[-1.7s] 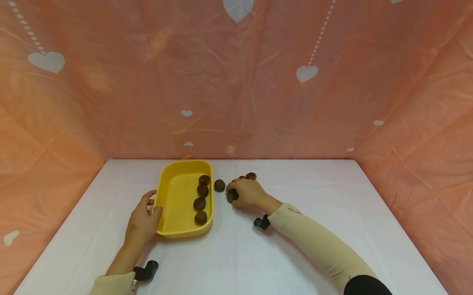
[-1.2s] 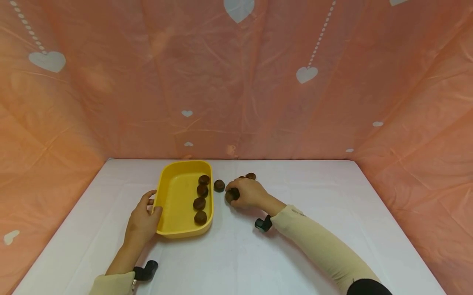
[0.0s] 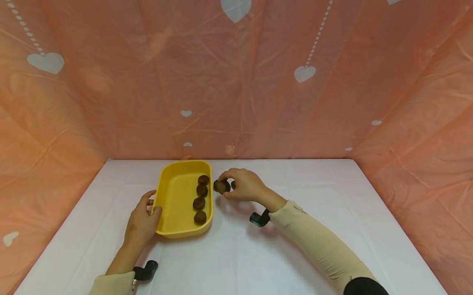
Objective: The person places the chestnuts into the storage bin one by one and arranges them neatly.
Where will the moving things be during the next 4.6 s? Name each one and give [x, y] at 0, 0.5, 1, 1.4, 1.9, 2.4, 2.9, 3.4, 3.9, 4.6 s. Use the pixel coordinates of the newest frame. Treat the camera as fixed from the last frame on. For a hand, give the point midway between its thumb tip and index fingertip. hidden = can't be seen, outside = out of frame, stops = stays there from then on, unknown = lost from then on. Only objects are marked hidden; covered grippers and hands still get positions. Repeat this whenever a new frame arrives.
brown chestnut: [221, 187] [207, 192] [191, 202] [184, 210] [183, 215] [184, 218] stops
right hand: [218, 188] [203, 193] [187, 205] [180, 212] [178, 218] [179, 220] [180, 222] [180, 223] [180, 221] [192, 210]

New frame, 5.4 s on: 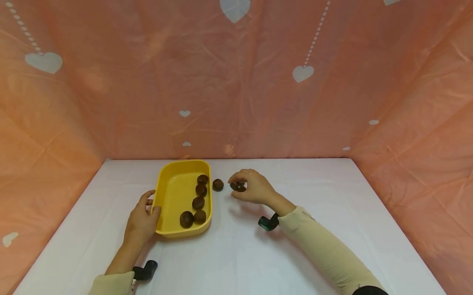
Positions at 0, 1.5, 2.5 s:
brown chestnut: [241, 190] [240, 190] [232, 184]

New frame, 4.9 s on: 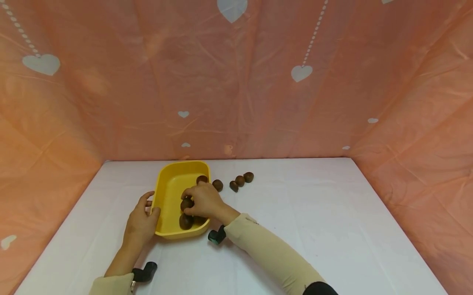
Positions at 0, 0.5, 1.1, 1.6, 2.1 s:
right hand: [181, 205] [181, 206] [181, 206] [180, 204] [187, 197]

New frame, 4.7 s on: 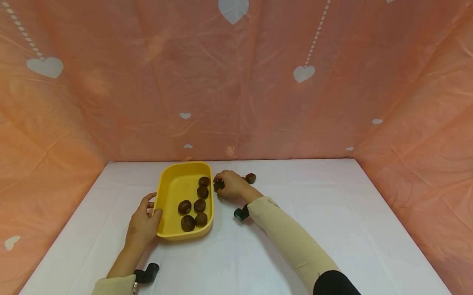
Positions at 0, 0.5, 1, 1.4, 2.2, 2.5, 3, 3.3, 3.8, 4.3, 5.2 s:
brown chestnut: [219, 185] [220, 184] [220, 180] [216, 175] [197, 181] [193, 184] [190, 189] [190, 191] [191, 193] stops
right hand: [213, 188] [214, 186] [214, 181] [209, 177] [190, 182] [186, 186] [184, 191] [183, 193] [185, 194] [185, 196] [185, 190]

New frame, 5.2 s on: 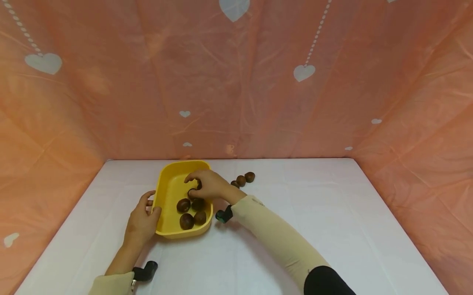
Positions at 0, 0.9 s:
right hand: [184, 188] [206, 179]

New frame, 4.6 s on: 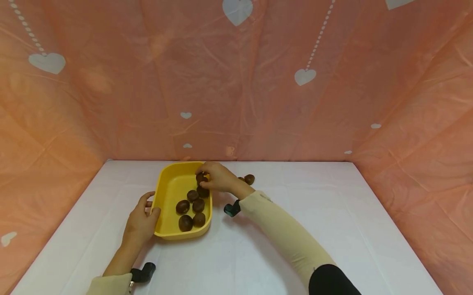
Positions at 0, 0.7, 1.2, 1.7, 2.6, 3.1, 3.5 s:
small brown chestnut: [200, 177] [194, 180] [193, 183] stops
right hand: [195, 179] [189, 181] [188, 184] [188, 186] [188, 185] [189, 182] [200, 177]

